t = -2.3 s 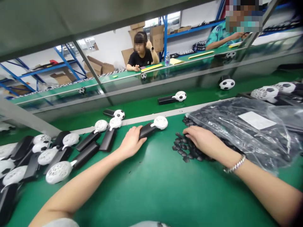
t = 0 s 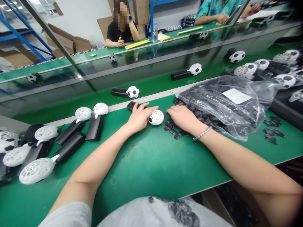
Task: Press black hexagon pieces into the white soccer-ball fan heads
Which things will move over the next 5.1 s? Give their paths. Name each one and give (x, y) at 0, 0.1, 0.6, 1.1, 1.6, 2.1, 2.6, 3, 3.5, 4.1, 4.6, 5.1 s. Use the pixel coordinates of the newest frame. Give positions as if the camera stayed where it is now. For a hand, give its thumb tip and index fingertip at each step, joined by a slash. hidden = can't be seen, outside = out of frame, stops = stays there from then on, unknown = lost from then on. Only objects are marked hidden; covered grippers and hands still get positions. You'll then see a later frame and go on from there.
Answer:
white soccer-ball fan with black handle: (151, 115) (151, 116) (150, 116) (151, 115) (148, 111) (154, 114) (154, 114) (153, 115) (154, 114) (155, 114) (147, 107) (157, 113)
black hexagon piece: hidden (169, 114) (159, 120) (157, 121) hidden hidden hidden hidden hidden hidden hidden hidden
black hexagon piece: hidden hidden hidden hidden hidden (167, 117) (163, 118) (158, 122) (158, 123) (158, 123) hidden hidden
left hand: (145, 116)/(159, 108) (145, 116)/(157, 107) (154, 126)/(158, 107) (161, 124)/(158, 108) (155, 123)/(154, 107) (157, 128)/(162, 115) (155, 129)/(161, 115) (161, 129)/(163, 115) (160, 128)/(162, 112) (161, 127)/(162, 104) (150, 118)/(149, 104) (153, 125)/(158, 112)
right hand: (170, 116)/(168, 116) (169, 114)/(166, 112) (162, 120)/(159, 123) (158, 121)/(156, 110) (170, 118)/(170, 118) (170, 115)/(165, 117) (164, 119)/(161, 119) (160, 123)/(158, 125) (159, 122)/(157, 110) (158, 123)/(158, 110) (167, 123)/(166, 124) (165, 119)/(162, 119)

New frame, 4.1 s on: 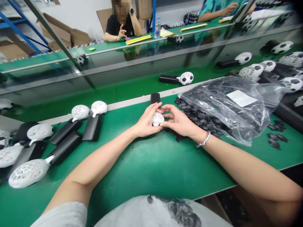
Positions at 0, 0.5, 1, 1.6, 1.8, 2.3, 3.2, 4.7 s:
white soccer-ball fan with black handle: (157, 115) (150, 108) (160, 115) (159, 115) (159, 114) (158, 115) (197, 73) (197, 73)
white soccer-ball fan with black handle: (95, 119) (95, 119) (95, 119) (95, 119) (95, 119) (95, 119) (96, 119) (154, 116)
left hand: (163, 129)/(165, 105) (151, 119)/(151, 104) (154, 126)/(161, 112) (161, 126)/(161, 113) (161, 124)/(161, 113) (160, 123)/(161, 114) (109, 110)/(97, 93) (163, 124)/(161, 107)
right hand: (161, 125)/(161, 110) (169, 124)/(168, 125) (168, 120)/(165, 120) (162, 120)/(161, 120) (161, 120)/(161, 120) (160, 120)/(162, 120) (177, 124)/(175, 127) (162, 120)/(161, 120)

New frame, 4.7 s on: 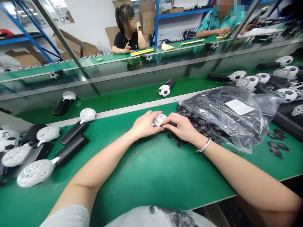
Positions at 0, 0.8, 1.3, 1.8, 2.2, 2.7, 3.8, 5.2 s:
left hand: (164, 129)/(162, 113) (152, 126)/(156, 112) (148, 124)/(161, 114) (164, 133)/(162, 114) (164, 130)/(162, 116) (162, 134)/(161, 116) (162, 136)/(166, 120) (163, 134)/(165, 121)
right hand: (164, 125)/(162, 125) (176, 116)/(176, 114) (178, 122)/(176, 123) (166, 126)/(164, 127) (164, 127)/(166, 121) (171, 114)/(171, 114) (163, 130)/(162, 131) (160, 130)/(163, 128)

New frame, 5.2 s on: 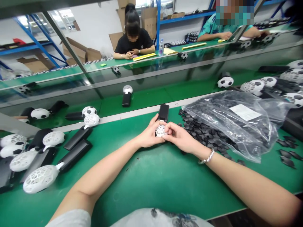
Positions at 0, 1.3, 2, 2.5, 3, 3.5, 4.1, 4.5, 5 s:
white soccer-ball fan with black handle: (162, 124) (163, 125) (168, 121) (169, 121) (170, 122) (160, 125) stops
white soccer-ball fan with black handle: (127, 95) (127, 95) (127, 95) (141, 98) (103, 128) stops
black hexagon piece: hidden hidden hidden hidden hidden hidden (170, 130) (170, 130) (165, 135)
left hand: (166, 141)/(168, 128) (164, 141)/(168, 124) (164, 97)/(155, 90) (137, 111)/(138, 93) (149, 138)/(161, 114) (159, 141)/(165, 125) (160, 141)/(166, 125) (160, 140)/(165, 124) (167, 141)/(166, 124)
right hand: (164, 137)/(166, 135) (167, 138)/(161, 140) (167, 135)/(163, 134) (165, 136)/(165, 135) (167, 135)/(165, 134) (168, 134)/(170, 130) (172, 131)/(170, 131) (172, 131)/(169, 132) (167, 135)/(166, 135)

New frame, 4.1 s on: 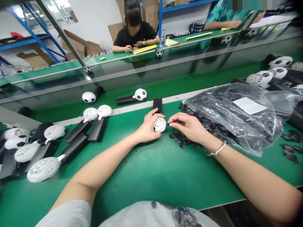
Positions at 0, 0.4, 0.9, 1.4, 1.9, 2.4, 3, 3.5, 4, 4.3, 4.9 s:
white soccer-ball fan with black handle: (159, 119) (158, 120) (158, 120) (158, 118) (162, 118) (165, 118) (160, 120) (159, 117) (138, 79) (122, 85) (142, 83)
white soccer-ball fan with black handle: (91, 95) (91, 95) (91, 95) (91, 95) (91, 95) (91, 95) (91, 95) (91, 95) (91, 95) (91, 95) (160, 100)
black hexagon piece: (168, 123) (168, 124) (163, 128) (164, 128) hidden hidden hidden hidden hidden hidden hidden
left hand: (158, 134)/(165, 119) (159, 133)/(164, 117) (165, 134)/(165, 118) (166, 132)/(166, 118) (163, 132)/(166, 119) (156, 131)/(164, 119) (162, 134)/(164, 119) (164, 130)/(164, 119) (137, 94)/(134, 85) (128, 90)/(124, 81) (160, 108)/(158, 98)
right hand: (171, 124)/(169, 124) (170, 124)/(168, 125) (165, 128)/(165, 129) (165, 127)/(167, 127) (173, 116)/(174, 115) (179, 118)/(177, 120) (166, 126)/(165, 127) (163, 126)/(166, 127) (183, 117)/(184, 115) (186, 122)/(183, 120) (184, 119)/(183, 120)

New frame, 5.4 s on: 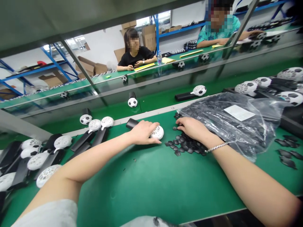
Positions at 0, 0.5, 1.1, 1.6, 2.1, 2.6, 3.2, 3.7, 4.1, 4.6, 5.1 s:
white soccer-ball fan with black handle: (151, 130) (152, 127) (147, 127) (152, 131) (151, 126) (148, 126) (148, 126) (148, 124) (152, 124) stops
black hexagon piece: hidden (171, 125) (159, 131) (160, 136) hidden hidden hidden hidden hidden hidden hidden
left hand: (161, 144)/(159, 126) (159, 134)/(155, 117) (161, 135)/(158, 118) (156, 135)/(158, 120) (151, 133)/(160, 120) (164, 138)/(160, 121) (164, 136)/(160, 123) (163, 136)/(161, 123) (159, 139)/(160, 123) (157, 138)/(162, 124) (159, 139)/(163, 125)
right hand: (178, 126)/(177, 125) (172, 125)/(172, 127) (161, 131)/(163, 131) (169, 127)/(171, 123) (172, 129)/(173, 130) (166, 131)/(164, 131) (163, 132)/(164, 132) (161, 133)/(164, 126) (182, 121)/(181, 122) (176, 125)/(175, 126) (168, 128)/(165, 128)

